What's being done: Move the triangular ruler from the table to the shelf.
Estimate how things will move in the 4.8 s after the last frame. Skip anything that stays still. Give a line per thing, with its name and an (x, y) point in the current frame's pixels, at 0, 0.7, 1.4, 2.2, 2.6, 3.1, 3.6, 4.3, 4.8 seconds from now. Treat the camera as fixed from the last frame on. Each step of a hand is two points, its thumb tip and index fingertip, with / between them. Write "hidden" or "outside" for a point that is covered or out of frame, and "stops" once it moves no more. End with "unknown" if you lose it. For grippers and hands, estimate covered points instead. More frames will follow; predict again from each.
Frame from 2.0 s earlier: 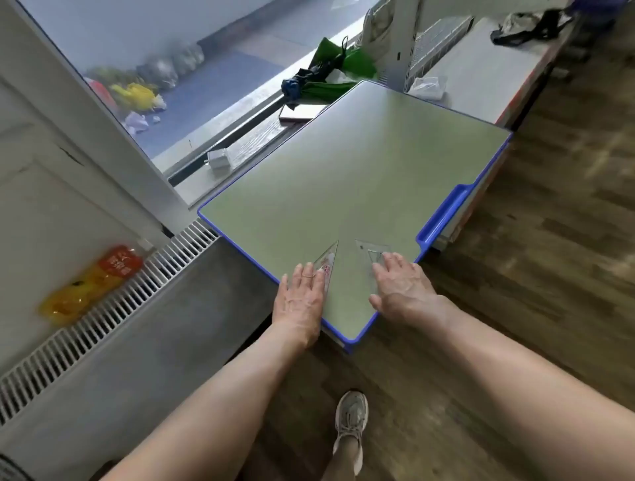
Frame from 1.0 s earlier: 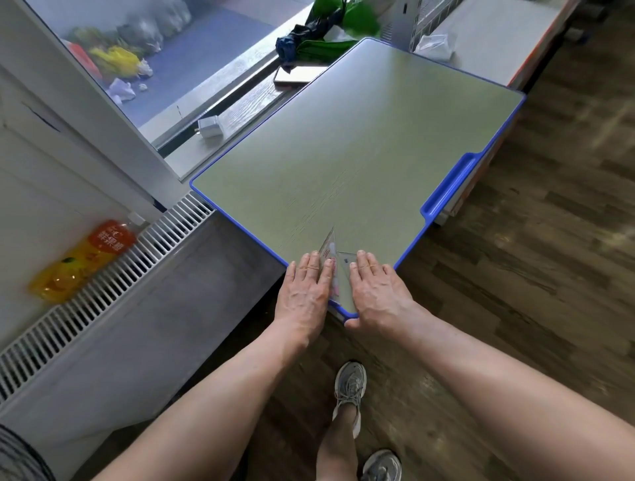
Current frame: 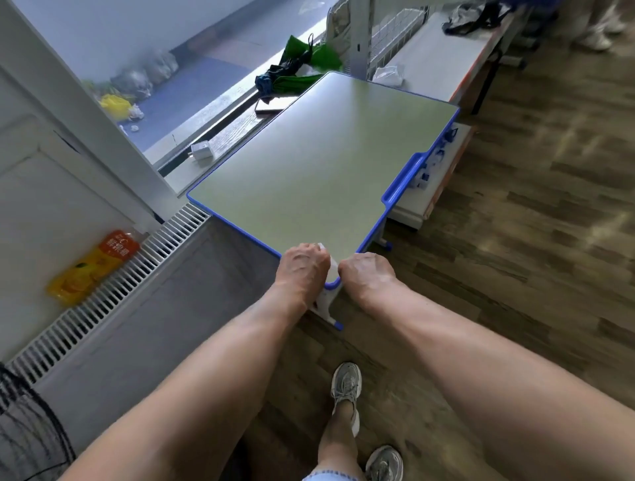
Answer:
left hand: (313, 255)/(319, 253) (615, 238)/(614, 227) outside outside unknown
right hand: (351, 269)/(347, 268) outside outside unknown

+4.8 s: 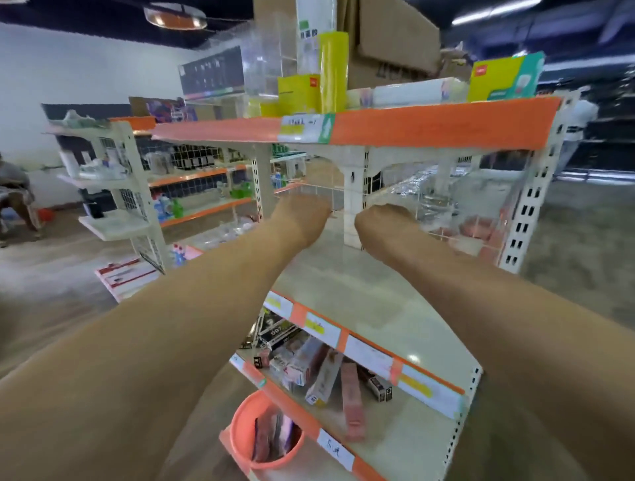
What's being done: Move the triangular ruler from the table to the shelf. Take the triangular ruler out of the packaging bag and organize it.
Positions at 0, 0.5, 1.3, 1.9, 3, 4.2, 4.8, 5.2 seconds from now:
clear triangular ruler with pink print: hidden hidden hidden (339, 234) (337, 262) (312, 252) (327, 260) (317, 255)
clear triangular ruler with dark markings: hidden hidden hidden (361, 247) (368, 236) (361, 232) (350, 258) (348, 259)
left hand: (305, 211)/(312, 209) (295, 214)/(304, 212) (323, 211)/(331, 213) (336, 232)/(335, 235) (348, 248)/(353, 249) (317, 240)/(319, 242) (335, 248)/(338, 250) (317, 238)/(323, 238)
right hand: (377, 222)/(366, 223) (348, 221)/(346, 222) (359, 222)/(356, 224) (357, 256)/(362, 255) (362, 242)/(359, 239) (361, 230)/(357, 237) (347, 256)/(354, 245) (354, 259)/(356, 263)

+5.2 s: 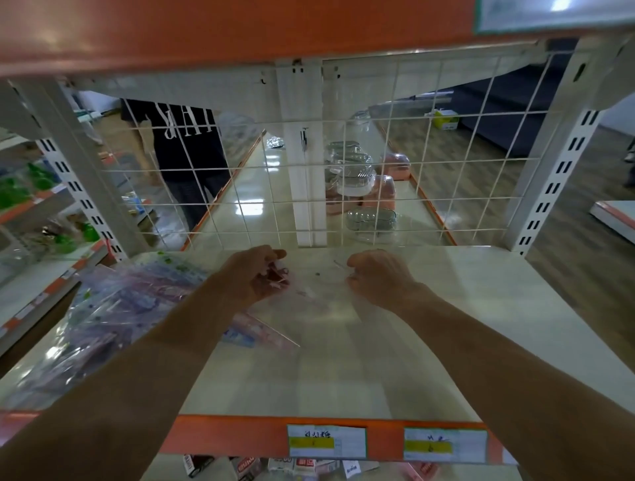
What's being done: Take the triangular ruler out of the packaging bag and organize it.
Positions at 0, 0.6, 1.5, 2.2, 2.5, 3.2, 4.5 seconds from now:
clear triangular ruler with pink print: (290, 288) (335, 267) (350, 319) (344, 312) (321, 307) hidden hidden
left hand: (276, 259)/(287, 257) (315, 254)/(320, 250) (315, 290)/(320, 286) (319, 283)/(317, 283) (211, 258)/(226, 259) (155, 337)/(168, 292) (84, 299)/(94, 293)
right hand: (354, 272)/(359, 276) (360, 277)/(355, 247) (365, 330)/(366, 318) (358, 315)/(347, 308) (292, 316)/(291, 304) (271, 335)/(271, 337) (170, 294)/(171, 294)

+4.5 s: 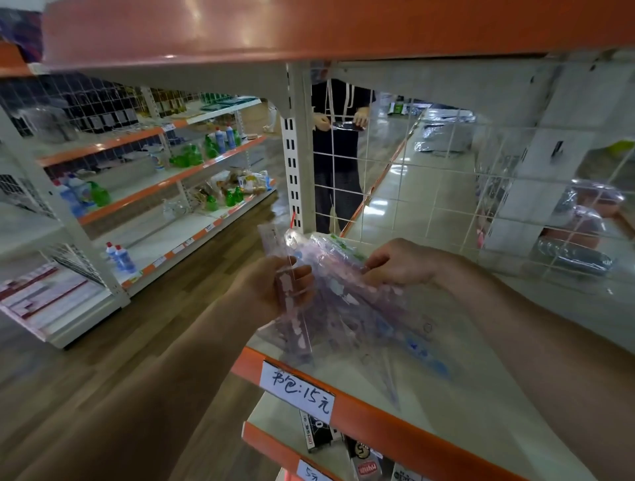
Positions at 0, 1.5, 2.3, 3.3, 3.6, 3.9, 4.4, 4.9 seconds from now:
bunch of clear straight rulers, pink and green print: (288, 293) (300, 287) (328, 285) (303, 306) (320, 315) (358, 339) outside outside
pink patterned straight ruler in clear sleeve: (362, 283) (362, 283) hidden (408, 280) (438, 295) (606, 332) hidden hidden
left hand: (294, 265)/(302, 262) (314, 259)/(315, 259) (332, 235)/(342, 248) (307, 268)/(310, 270) (320, 271)/(319, 273) (348, 290)/(348, 293) (545, 289)/(569, 312) outside
right hand: (362, 282)/(365, 283) (388, 281)/(401, 290) (348, 280)/(342, 273) (411, 276)/(424, 293) (454, 281)/(471, 301) (611, 310)/outside (632, 388)/outside outside

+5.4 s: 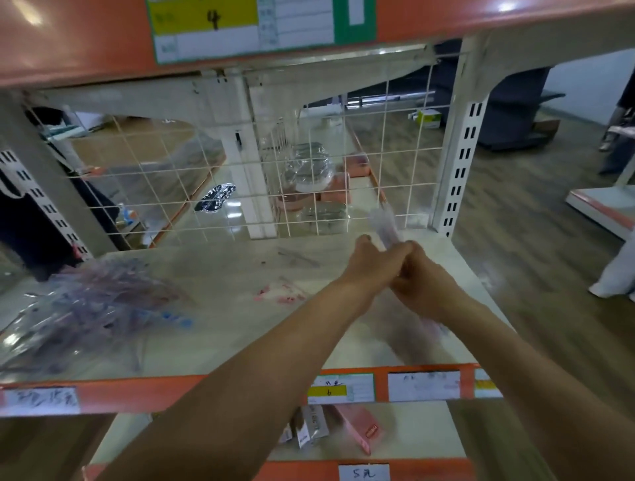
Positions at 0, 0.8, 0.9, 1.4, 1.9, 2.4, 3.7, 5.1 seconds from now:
bunch of clear straight rulers, pink and green print: (402, 268) (307, 268) hidden hidden hidden hidden hidden hidden
bunch of clear straight rulers, blue print: hidden hidden hidden hidden hidden hidden (90, 320) outside
left hand: (413, 241)/(380, 237) (93, 276)/(106, 268) (66, 294)/(76, 271) (60, 340)/(71, 301) (67, 325)/(68, 308) (76, 300)/(93, 283) (22, 297)/(33, 300) (15, 303)/(27, 296)
right hand: (386, 277)/(394, 256) (125, 301)/(130, 302) (97, 313)/(107, 310) (113, 313)/(126, 311) (146, 287)/(142, 293) (151, 320)/(154, 316) (110, 318)/(112, 306) (107, 279)/(120, 268)

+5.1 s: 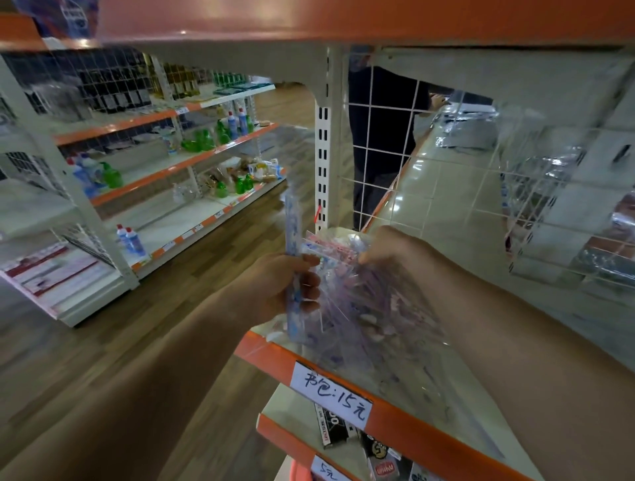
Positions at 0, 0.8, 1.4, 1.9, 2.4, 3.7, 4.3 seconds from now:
bunch of clear straight rulers, blue print: (293, 268) (297, 273) (310, 260) (287, 274) (288, 280) (343, 259) (484, 275)
clear straight ruler with red print: (330, 249) (330, 249) (334, 250) (336, 250) (345, 251) (437, 200) (520, 245)
left hand: (310, 271)/(320, 267) (313, 273)/(323, 271) (326, 244)/(337, 249) (297, 262)/(306, 261) (299, 269)/(313, 271) (364, 238)/(369, 236) (516, 243)/(543, 260)
right hand: (357, 264)/(368, 256) (381, 265)/(388, 264) (334, 210)/(342, 223) (326, 242)/(338, 236) (330, 226)/(342, 234) (448, 122)/(455, 145) (533, 179)/(539, 209)

